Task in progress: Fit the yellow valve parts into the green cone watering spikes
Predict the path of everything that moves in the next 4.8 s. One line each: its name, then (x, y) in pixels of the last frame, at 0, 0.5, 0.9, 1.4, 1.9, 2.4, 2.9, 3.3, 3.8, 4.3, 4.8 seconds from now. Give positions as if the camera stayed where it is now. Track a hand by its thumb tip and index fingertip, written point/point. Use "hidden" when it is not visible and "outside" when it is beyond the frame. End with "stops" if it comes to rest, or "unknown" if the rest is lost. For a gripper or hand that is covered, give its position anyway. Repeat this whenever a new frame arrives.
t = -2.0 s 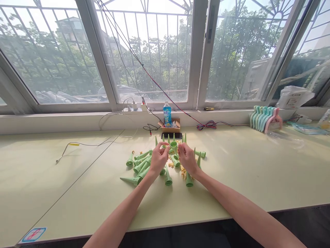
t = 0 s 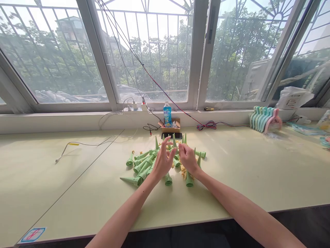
green cone watering spike: (174, 144) (174, 149) (174, 150) (175, 148) (170, 150) (173, 152) (174, 145) (174, 145) (171, 149) (174, 151) (174, 146)
left hand: (175, 149)/(171, 137) (174, 145)/(175, 147) (176, 147)/(173, 144) (179, 153)/(176, 142) (167, 141)/(173, 145) (175, 147)/(174, 146) (177, 149)/(171, 139) (169, 146)/(168, 145) (171, 143)/(172, 149) (175, 148)/(173, 146) (177, 149)/(174, 143)

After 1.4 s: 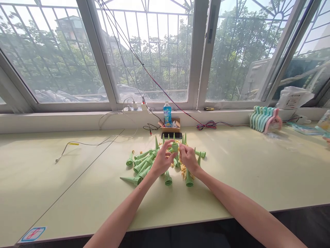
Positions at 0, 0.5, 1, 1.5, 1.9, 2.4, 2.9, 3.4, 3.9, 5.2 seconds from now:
left hand: (179, 153)/(176, 142) (167, 141)/(173, 145) (175, 147)/(174, 145) (177, 149)/(171, 139) (169, 146)/(168, 144) (171, 143)/(172, 149) (175, 147)/(173, 145) (177, 149)/(174, 142) (169, 143)/(174, 146) (169, 142)/(171, 145)
right hand: (180, 144)/(182, 155) (176, 148)/(179, 156) (176, 148)/(180, 155) (178, 145)/(181, 156) (178, 145)/(182, 153) (176, 148)/(178, 155) (177, 147)/(179, 155) (179, 144)/(180, 155) (174, 149)/(177, 157) (178, 145)/(181, 154)

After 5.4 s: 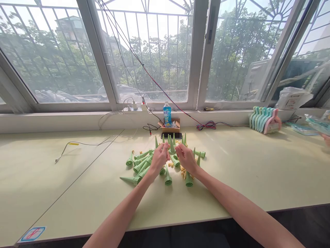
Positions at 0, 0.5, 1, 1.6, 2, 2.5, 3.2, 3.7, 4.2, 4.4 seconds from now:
left hand: (169, 142)/(171, 149) (172, 144)/(172, 149) (176, 149)/(174, 144) (178, 151)/(175, 145) (177, 151)/(174, 145) (173, 144)/(171, 146) (178, 148)/(173, 154) (178, 148)/(174, 153) (178, 149)/(175, 153) (180, 152)/(173, 153)

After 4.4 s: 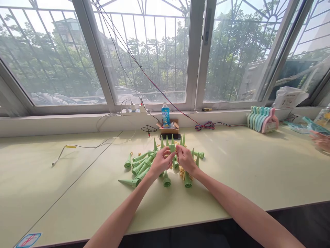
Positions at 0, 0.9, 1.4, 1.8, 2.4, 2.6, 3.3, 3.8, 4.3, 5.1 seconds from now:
left hand: (178, 153)/(172, 154) (167, 143)/(170, 149) (170, 145)/(171, 150) (172, 147)/(173, 148) (174, 150)/(171, 143) (175, 152)/(171, 142) (168, 146)/(170, 146) (169, 145)/(171, 150) (172, 148)/(171, 149) (174, 149)/(172, 143)

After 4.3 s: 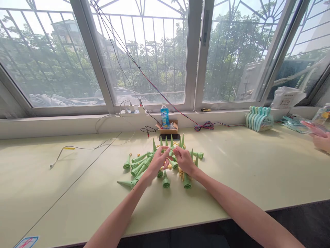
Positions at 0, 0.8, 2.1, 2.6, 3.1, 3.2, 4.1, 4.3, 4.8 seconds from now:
left hand: (172, 148)/(171, 150) (173, 150)/(171, 144) (174, 150)/(170, 141) (175, 154)/(171, 140) (165, 145)/(169, 151) (166, 145)/(170, 152) (174, 153)/(170, 146) (174, 153)/(170, 145) (165, 144)/(168, 152)

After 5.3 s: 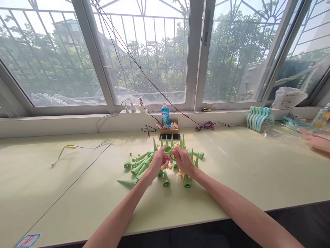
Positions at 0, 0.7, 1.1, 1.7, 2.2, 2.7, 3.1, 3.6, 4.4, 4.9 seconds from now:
green cone watering spike: (168, 149) (171, 151) (173, 148) (174, 144) (168, 151) (171, 150) (172, 148) (171, 148) (172, 150) (169, 151)
left hand: (168, 144)/(169, 160) (171, 148)/(173, 145) (175, 152)/(172, 142) (172, 149)/(170, 143) (167, 144)/(170, 148) (173, 149)/(172, 148) (176, 153)/(173, 147) (175, 151)/(171, 146) (170, 145)/(168, 147) (167, 143)/(170, 156)
right hand: (174, 150)/(177, 157) (175, 148)/(177, 156) (177, 146)/(177, 154) (179, 144)/(180, 155) (173, 150)/(177, 157) (175, 148)/(176, 157) (177, 146)/(179, 157) (176, 146)/(177, 157) (176, 146)/(177, 155) (174, 149)/(176, 156)

